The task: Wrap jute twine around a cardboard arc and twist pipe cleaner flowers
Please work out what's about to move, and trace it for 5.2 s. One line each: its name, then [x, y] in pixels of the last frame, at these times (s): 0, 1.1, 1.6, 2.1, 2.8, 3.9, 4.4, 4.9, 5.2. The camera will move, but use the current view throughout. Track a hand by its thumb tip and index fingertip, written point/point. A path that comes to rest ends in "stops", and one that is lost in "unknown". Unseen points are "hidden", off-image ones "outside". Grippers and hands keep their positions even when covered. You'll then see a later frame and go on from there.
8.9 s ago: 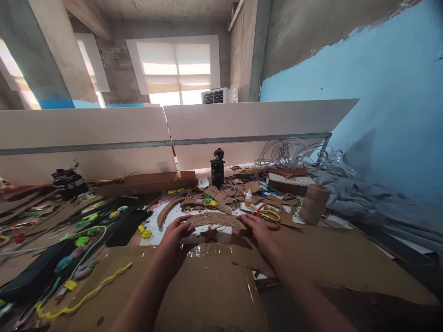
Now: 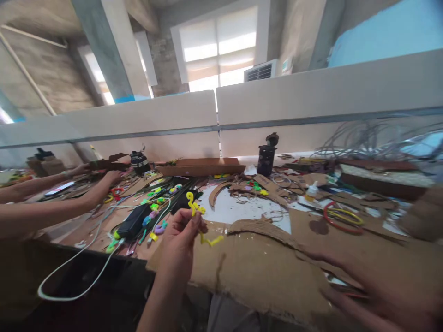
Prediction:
yellow pipe cleaner: [199, 221] [288, 247] [297, 251] [296, 255] [259, 225] [247, 227] [249, 234] [235, 261] [232, 267]
left hand: [200, 216]/[196, 220] [284, 253]/[289, 255] [294, 263]/[293, 272] [298, 264]/[296, 276] [264, 237]/[267, 244] [245, 208]/[243, 208] [230, 206]/[225, 201] [295, 275]/[302, 271] [278, 267]/[282, 279]
right hand: [316, 282]/[301, 249] [295, 244]/[292, 247] [305, 234]/[304, 242] [303, 244]/[298, 246] [302, 235]/[293, 227] [268, 253]/[266, 266] [297, 257]/[291, 268] [298, 275]/[293, 287] [300, 265]/[288, 268]

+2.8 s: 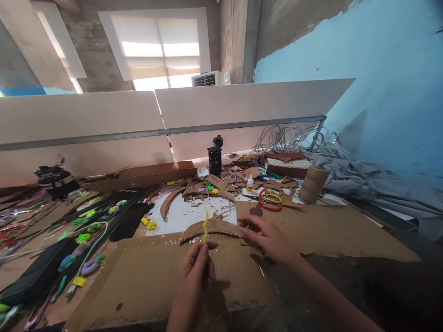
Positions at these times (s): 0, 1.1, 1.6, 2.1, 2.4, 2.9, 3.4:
yellow pipe cleaner: [206, 231] [193, 237] [197, 244] [181, 280] [180, 287] stops
small brown cardboard star: hidden [216, 220] [216, 220] [216, 220] [216, 220] [213, 220] [219, 204]
left hand: [209, 242]/[216, 247] [187, 219]/[188, 217] [174, 219]/[171, 214] [236, 271]/[242, 264] [224, 267]/[229, 278] stops
right hand: [242, 228]/[237, 222] [214, 257]/[215, 270] [238, 252]/[236, 263] [237, 270]/[236, 283] [240, 258]/[232, 265] [224, 223]/[216, 222] [224, 205]/[222, 208]

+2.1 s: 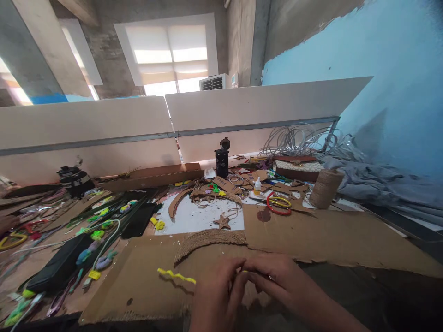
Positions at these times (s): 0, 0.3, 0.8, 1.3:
yellow pipe cleaner: [188, 279] [187, 286] stops
small brown cardboard star: [223, 221] [223, 221] [219, 222] [226, 206]
left hand: [243, 274]/[249, 267] [231, 270]/[236, 280] stops
right hand: [244, 273]/[243, 286] [247, 261]/[239, 268] [230, 225]/[223, 224] [231, 207]/[229, 210]

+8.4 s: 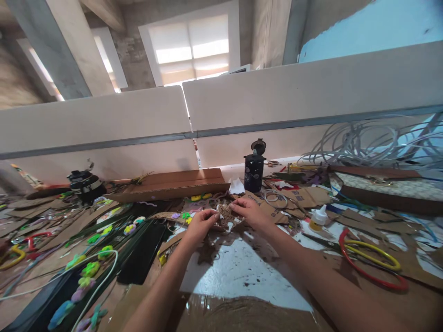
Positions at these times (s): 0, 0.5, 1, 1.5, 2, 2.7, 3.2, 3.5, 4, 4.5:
small brown cardboard star: [206, 254] [206, 254] [206, 254] [206, 254] [206, 254] [206, 256] [220, 235] [228, 233] hidden hidden
twine arc with pipe cleaner flowers and dangling ornaments: [187, 219] [186, 219] [186, 220] [186, 219] [185, 219] [192, 222] [192, 216] [192, 216] [193, 206] [192, 192]
left hand: [223, 214]/[222, 219] [223, 213]/[221, 219] [224, 215]/[222, 220] [220, 212]/[219, 217] [219, 216]/[221, 218] [185, 226]/[198, 215] [177, 226]/[180, 209] [178, 226]/[179, 214] [177, 220]/[176, 211] [176, 208]/[175, 200]
right hand: [230, 204]/[230, 209] [226, 215]/[225, 219] [227, 215]/[227, 218] [234, 206]/[233, 208] [240, 198]/[234, 198] [215, 248]/[212, 250] [222, 228]/[224, 230] [225, 219]/[226, 219] [233, 208]/[231, 206] [238, 197]/[238, 196]

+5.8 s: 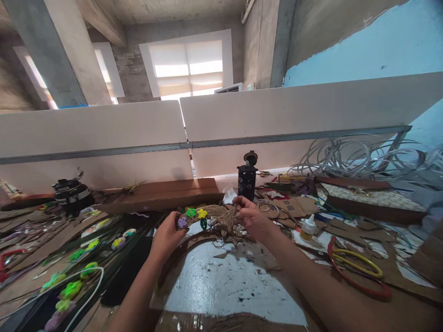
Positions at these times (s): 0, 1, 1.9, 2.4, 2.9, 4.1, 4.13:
twine arc with pipe cleaner flowers and dangling ornaments: [201, 214] [188, 197] [185, 202] [186, 202] [195, 201] [198, 212] [199, 213]
left hand: [184, 229]/[184, 219] [177, 217]/[171, 208] [173, 221]/[168, 214] [174, 221]/[168, 213] [185, 221]/[179, 212] [184, 229]/[181, 220] [185, 229]/[182, 221]
right hand: [237, 215]/[233, 204] [233, 233]/[229, 228] [240, 244]/[238, 236] [237, 237]/[232, 230] [215, 234]/[220, 227] [228, 226]/[227, 228] [228, 225]/[227, 227]

